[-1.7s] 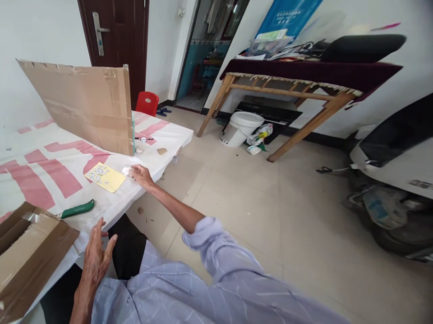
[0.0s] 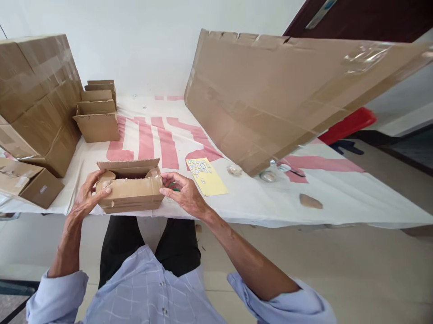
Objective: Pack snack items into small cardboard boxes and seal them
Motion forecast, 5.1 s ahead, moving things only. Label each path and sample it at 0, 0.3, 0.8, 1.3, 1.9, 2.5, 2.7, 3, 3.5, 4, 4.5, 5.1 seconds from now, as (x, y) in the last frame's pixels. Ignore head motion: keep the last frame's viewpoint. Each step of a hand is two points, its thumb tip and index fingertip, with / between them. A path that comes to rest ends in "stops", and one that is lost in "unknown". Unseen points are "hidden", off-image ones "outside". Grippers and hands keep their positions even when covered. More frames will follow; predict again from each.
crumpled ball of clear tape: (234, 169) (234, 169) (234, 169) (234, 169) (234, 169) (242, 160) (249, 161) (272, 177) (255, 192) (236, 189) (233, 181) (253, 184)
small open cardboard box: (130, 188) (131, 188) (135, 187) (122, 181) stops
strip of clear tape: (156, 184) (156, 184) (154, 178) (156, 203) (255, 171) (272, 206) (285, 203) (312, 202) (269, 198) (237, 191) (235, 188) (242, 191)
left hand: (110, 186)/(106, 171) (103, 183)/(105, 171) (126, 183)/(122, 175) (147, 176)/(146, 176) (208, 188)/(217, 188) (243, 160)/(241, 159) (249, 164)/(251, 157) (280, 185)/(273, 174) (253, 203)/(264, 189) (247, 191)/(238, 188) (234, 177)/(228, 176) (245, 183)/(239, 180)
right hand: (159, 189)/(158, 179) (162, 186)/(163, 182) (157, 178)/(155, 178) (164, 193)/(159, 197) (258, 160)/(255, 168) (286, 201)/(269, 208) (301, 198)/(280, 205) (322, 196)/(308, 206) (273, 203)/(277, 213) (240, 196)/(252, 207) (240, 192)/(241, 198) (246, 190)/(242, 201)

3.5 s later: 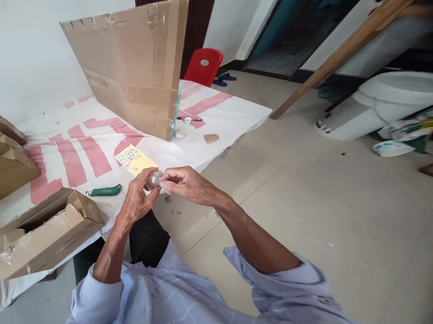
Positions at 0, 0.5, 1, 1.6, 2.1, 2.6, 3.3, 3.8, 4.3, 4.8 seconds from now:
crumpled ball of clear tape: (154, 179) (140, 185) (132, 183) (138, 182) (142, 188) (138, 186) (142, 195) (147, 174) (155, 153) (154, 159)
small open cardboard box: (49, 234) (49, 234) (49, 234) (49, 234) (49, 234) (49, 234) (49, 234) (49, 234) (49, 234) (67, 233)
strip of clear tape: (160, 181) (143, 187) (141, 184) (142, 186) hidden hidden hidden hidden hidden hidden
left hand: (158, 188)/(159, 172) (143, 185)/(144, 181) (129, 180)/(133, 176) (135, 182)/(138, 176) (133, 179)/(141, 178) (137, 184)/(141, 176) (149, 191)/(152, 187) (144, 194)/(134, 173) (10, 265)/(4, 259) (13, 246)/(33, 233)
right hand: (160, 187)/(169, 191) (144, 191)/(154, 196) (143, 187)/(147, 190) (137, 189)/(147, 194) (145, 189)/(147, 185) (140, 188)/(143, 190) (150, 188)/(141, 198) (147, 171)/(149, 177) (155, 144)/(159, 155) (82, 221)/(80, 211)

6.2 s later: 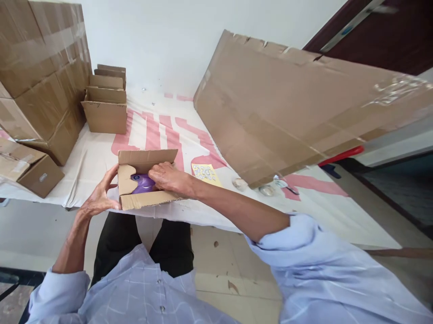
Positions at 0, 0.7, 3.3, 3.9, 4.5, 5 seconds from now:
small open cardboard box: (147, 180) (147, 177) (153, 177) (153, 177) (155, 175) (157, 176)
purple snack packet: (143, 184) (165, 153) (159, 89) (109, 105) (108, 136) (128, 129)
left hand: (124, 207)/(121, 164) (129, 193)/(118, 153) (126, 49)/(144, 68) (105, 125)/(96, 104) (104, 150)/(103, 134) (125, 198)/(127, 158)
right hand: (153, 183)/(153, 181) (179, 138)/(177, 142) (168, 94)/(162, 83) (160, 143)/(164, 122) (165, 159)/(177, 163) (168, 156)/(183, 160)

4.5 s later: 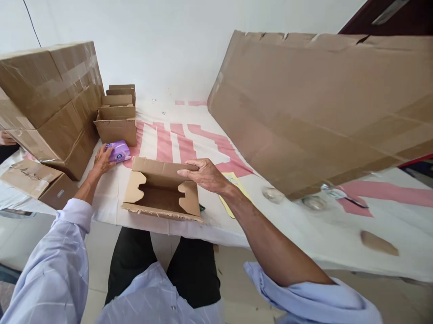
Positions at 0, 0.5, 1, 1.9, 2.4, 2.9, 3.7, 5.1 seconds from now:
small open cardboard box: (163, 191) (166, 192) (144, 171) (127, 168) (114, 189) (115, 160) (111, 152) hidden
left hand: (117, 163)/(115, 148) (134, 214)/(136, 173) (120, 187)/(124, 177) (105, 178)/(109, 176) unknown
right hand: (174, 173)/(189, 176) (177, 171)/(194, 174) (191, 155)/(182, 156) (147, 202)/(147, 179) (124, 230)/(117, 212) (136, 183)/(137, 166) (183, 197)/(183, 190) (187, 196)/(184, 189)

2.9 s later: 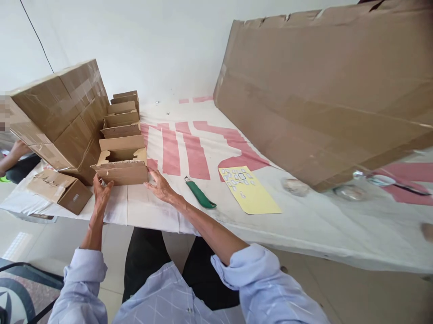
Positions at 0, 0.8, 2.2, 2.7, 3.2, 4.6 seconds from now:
small open cardboard box: (123, 164) (119, 156) hidden (128, 133) stops
small taped cardboard box: (60, 191) (60, 191) (60, 191) (60, 191) (60, 191) (138, 187)
left hand: (112, 182)/(101, 175) (129, 172)/(128, 181) unknown
right hand: (144, 184)/(144, 168) (192, 195)/(192, 188) (196, 193)/(193, 187) (196, 199)/(194, 192) (195, 199)/(194, 193) (191, 191)/(188, 186)

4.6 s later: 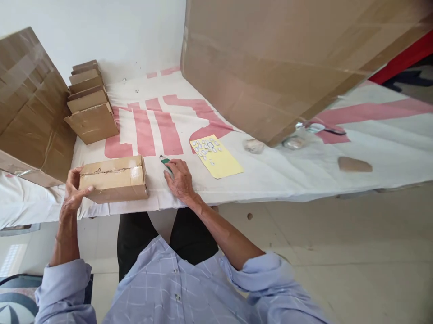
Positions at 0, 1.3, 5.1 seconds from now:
small white sticker label: hidden (128, 181) (216, 152)
left hand: (91, 189)/(81, 171) (76, 189)/(72, 174) (80, 182)/(75, 170)
right hand: (166, 172)/(162, 167) (131, 176)/(131, 179) (217, 152)/(211, 154)

